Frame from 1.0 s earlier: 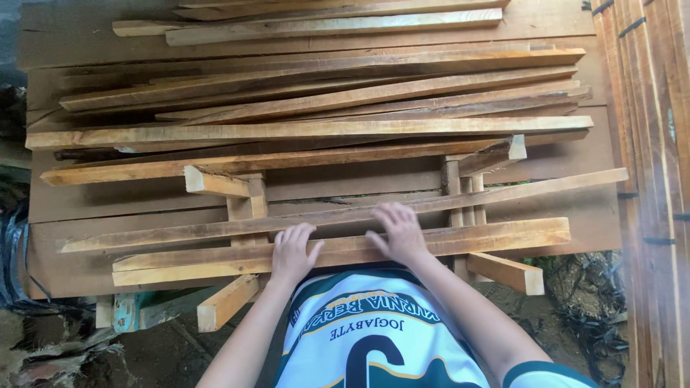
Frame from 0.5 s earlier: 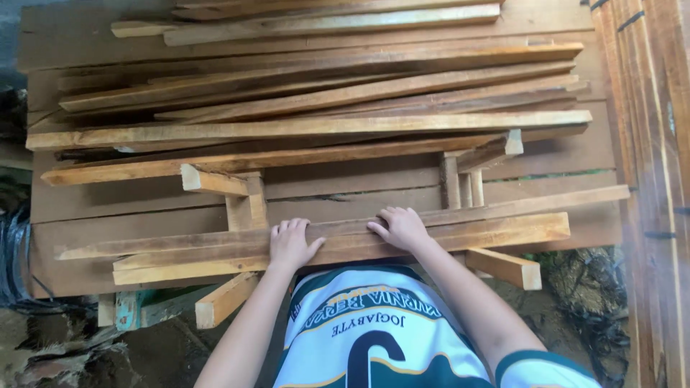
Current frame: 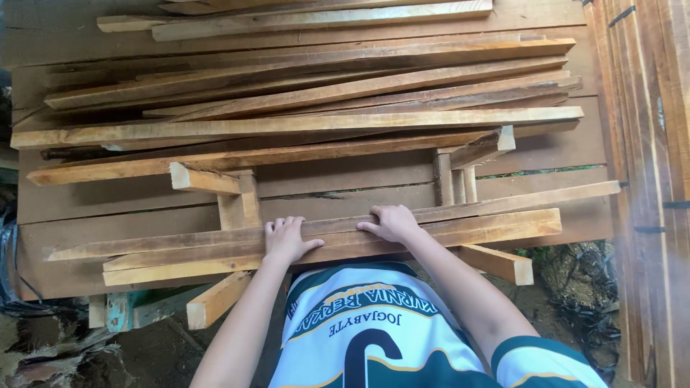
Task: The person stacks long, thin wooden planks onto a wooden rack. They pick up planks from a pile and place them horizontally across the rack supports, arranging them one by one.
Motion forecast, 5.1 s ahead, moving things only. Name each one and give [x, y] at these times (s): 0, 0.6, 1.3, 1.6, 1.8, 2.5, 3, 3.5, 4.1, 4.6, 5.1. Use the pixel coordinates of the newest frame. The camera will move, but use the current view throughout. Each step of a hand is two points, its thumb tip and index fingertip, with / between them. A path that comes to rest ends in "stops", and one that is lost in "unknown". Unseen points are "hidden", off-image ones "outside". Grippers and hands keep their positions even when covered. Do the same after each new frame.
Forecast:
long orange-brown wooden plank: [302, 153] [302, 153] [306, 158] [305, 162] [310, 148] [316, 224] [332, 249] [335, 260] stops
long pale wooden plank: [299, 124] [299, 124] [299, 124] [299, 124] [299, 124] [299, 124] [299, 124] [299, 124] [299, 124] [299, 124] [302, 137]
left hand: [320, 243]/[303, 222] [321, 230]/[306, 229] [283, 184]/[277, 155] [277, 177]/[277, 159] [277, 161]/[279, 147] [286, 232]/[287, 218] [303, 262]/[301, 245] [308, 273]/[307, 258] [321, 263]/[311, 258] [326, 232]/[321, 234] [289, 155]/[288, 135]
right hand: [360, 226]/[373, 220] [361, 223]/[373, 217] [382, 165]/[383, 143] [389, 167]/[388, 149] [404, 153]/[402, 137] [390, 225]/[406, 203] [389, 253]/[395, 233] [393, 262]/[396, 246] [378, 254]/[389, 248] [370, 220]/[379, 222] [368, 147]/[364, 127]

